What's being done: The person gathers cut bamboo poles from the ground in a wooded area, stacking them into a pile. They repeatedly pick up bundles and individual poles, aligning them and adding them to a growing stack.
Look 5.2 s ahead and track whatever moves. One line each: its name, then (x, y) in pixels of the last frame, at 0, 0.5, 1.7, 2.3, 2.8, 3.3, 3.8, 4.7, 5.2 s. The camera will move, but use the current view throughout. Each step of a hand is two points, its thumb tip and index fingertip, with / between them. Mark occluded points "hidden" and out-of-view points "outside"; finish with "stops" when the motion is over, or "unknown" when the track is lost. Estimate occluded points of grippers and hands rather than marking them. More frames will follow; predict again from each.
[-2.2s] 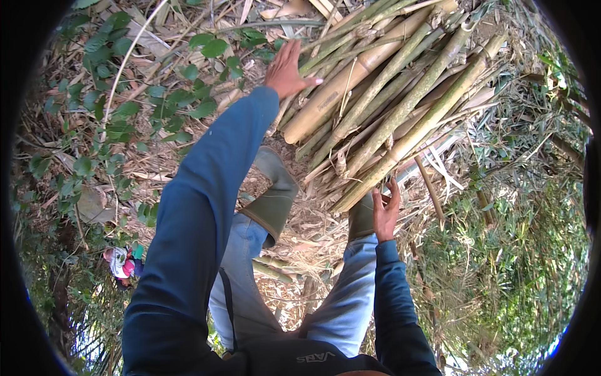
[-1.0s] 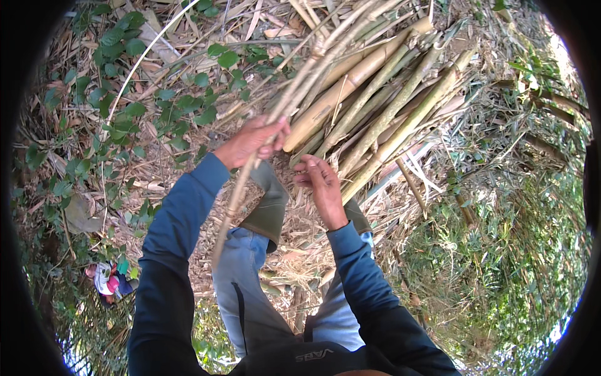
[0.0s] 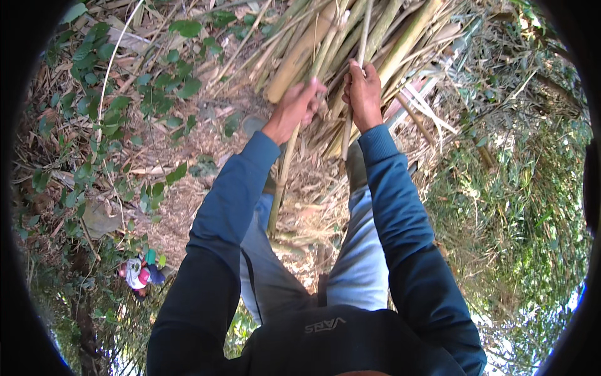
long thin green bamboo sticks: (317, 70) (334, 76) (381, 64) hidden hidden hidden hidden hidden hidden
thin tan bamboo sticks: (360, 61) (345, 86) (396, 80) (373, 73) hidden hidden hidden (433, 97) (383, 78)
left hand: (315, 80)/(325, 92) (325, 87)/(333, 84) (263, 56)/(260, 54) (211, 106)/(246, 25) unknown
right hand: (355, 62)/(349, 65) (295, 170)/(303, 164) (330, 147)/(332, 140) (256, 192)/(301, 141) (485, 276)/(505, 186) (514, 260)/(534, 129) (459, 255)/(491, 149) (409, 216)/(405, 211) (342, 160)/(340, 161)

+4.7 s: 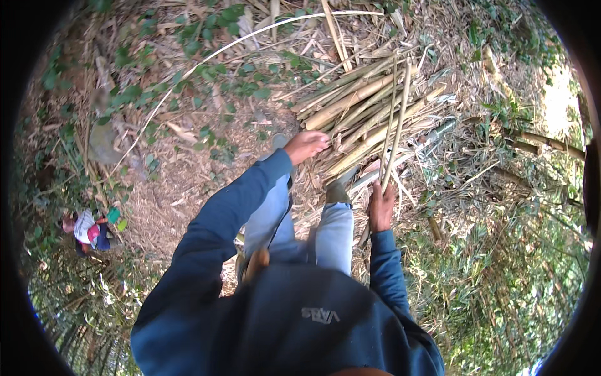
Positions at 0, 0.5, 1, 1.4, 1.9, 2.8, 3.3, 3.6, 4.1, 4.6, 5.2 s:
thin tan bamboo sticks: (394, 136) (375, 138) (342, 89) hidden hidden hidden hidden hidden hidden hidden hidden
left hand: (325, 140)/(327, 138) (305, 87)/(304, 82) (310, 82)/(311, 79) (257, 159)/(257, 156) (271, 187)/(260, 175) (239, 219)/(246, 215) (256, 208)/(257, 204) (266, 199)/(266, 194) (253, 225)/(251, 219) (254, 226)/(251, 219) (255, 188)/(249, 182)
right hand: (377, 183)/(375, 186) (340, 174)/(338, 175) (318, 106)/(316, 107) (300, 170)/(303, 169) (374, 193)/(373, 193) (384, 217)/(382, 216) (375, 205)/(376, 202) (394, 222)/(394, 222) (389, 212)/(387, 210) (388, 215)/(387, 213) (378, 206)/(377, 207)

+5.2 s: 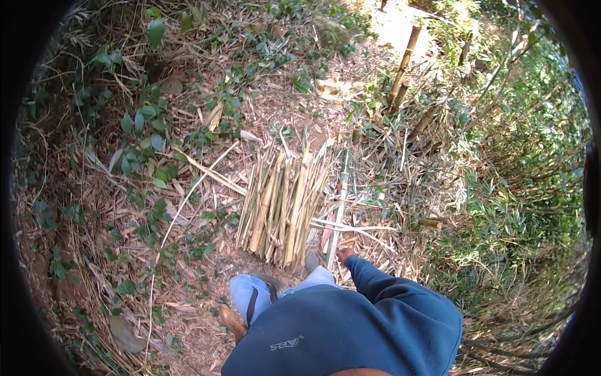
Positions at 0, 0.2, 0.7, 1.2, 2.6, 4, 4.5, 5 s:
left hand: (239, 304)/(236, 306) (231, 298)/(228, 300) (235, 299)/(230, 301) (257, 287)/(247, 284) (282, 232)/(270, 231) (234, 265)/(221, 260) (246, 268)/(238, 262) (271, 340)/(271, 340)
right hand: (335, 252)/(338, 255) (337, 253)/(339, 254) (337, 253)/(339, 254) (371, 240)/(377, 234) (283, 232)/(292, 230) (305, 229)/(310, 218) (337, 257)/(345, 251) (336, 233)/(337, 234)

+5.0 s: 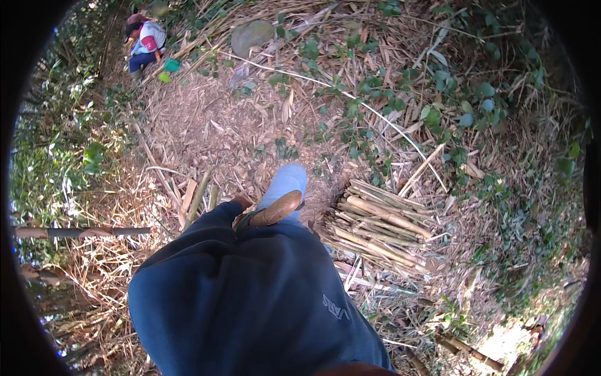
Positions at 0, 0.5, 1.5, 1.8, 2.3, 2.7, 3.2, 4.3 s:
thick olive bamboo pole: hidden hidden (244, 4) (244, 4) outside outside outside (220, 18)
left hand: (249, 207)/(248, 206) (231, 224)/(230, 223) (174, 156)/(181, 160) (143, 133)/(146, 139) (151, 113)/(154, 116) (173, 21)/(174, 16) outside/(195, 5) (204, 35)/(203, 39)
right hand: (354, 288)/(350, 287) (340, 208)/(336, 209) (260, 99)/(262, 102) (245, 28)/(248, 30) (273, 23)/(281, 24) (215, 1)/outside outside (195, 38)/(197, 42)

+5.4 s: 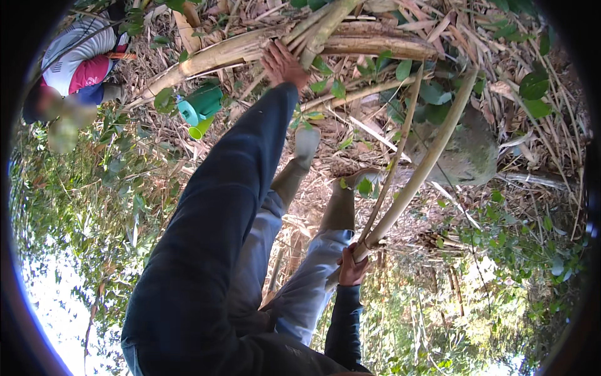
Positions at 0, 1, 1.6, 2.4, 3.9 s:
thick olive bamboo pole: (427, 164) (401, 185) (393, 213) (428, 190) (388, 187)
slender brown bamboo stick: (396, 160) (361, 120) (357, 142) hidden (364, 176)
pale green bamboo poles: (329, 23) (384, 194) (364, 234) (427, 223) (383, 173)
left hand: (314, 70)/(276, 41) (307, 213)/(317, 207) (305, 207)/(309, 194) (334, 274)/(333, 241) (281, 133)/(272, 120)
right hand: (346, 248)/(348, 249) (326, 213)/(334, 206) (331, 213)/(328, 204) (334, 257)/(339, 230) (368, 248)/(344, 231)

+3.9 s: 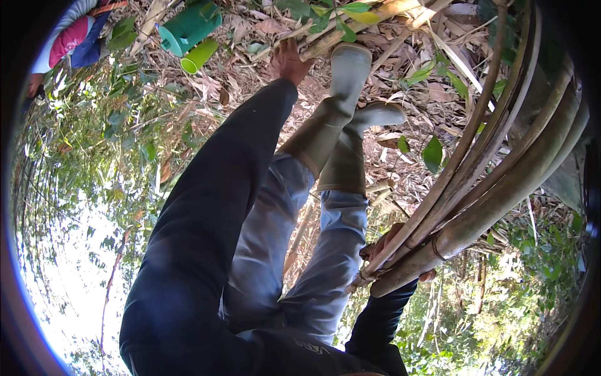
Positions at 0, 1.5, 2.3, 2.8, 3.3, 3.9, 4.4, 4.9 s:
thick olive bamboo pole: (502, 188) (493, 149) (494, 135) (484, 134) (480, 137) (478, 215) (483, 217) (470, 200)
slender brown bamboo stick: (460, 150) (413, 142) (419, 65) (437, 52) (429, 55) (498, 55) hidden hidden
pale green bamboo poles: (488, 150) (459, 129) (453, 114) (448, 121) (444, 127) (444, 193) (440, 202) (426, 194)
yellowish bamboo pole: (362, 21) (327, 21) (276, 33) (410, 32) (402, 39) (458, 54) outside (422, 2)
short thin pale bamboo stick: hidden hidden hidden hidden hidden (536, 31) (536, 31) outside
left hand: (311, 58)/(297, 40) (285, 51)/(278, 39) (231, 142)/(228, 140) (358, 112)/(361, 94) (349, 117)/(358, 98) (329, 153)/(326, 138) (358, 70)/(351, 53) (407, 51)/(388, 34)
right hand: (426, 280)/(396, 245) (423, 248)/(396, 194) (428, 234)/(405, 189) (432, 222)/(411, 178) (430, 219)/(411, 174) (395, 308)/(367, 274) (383, 327)/(357, 297) (380, 327)/(355, 300)

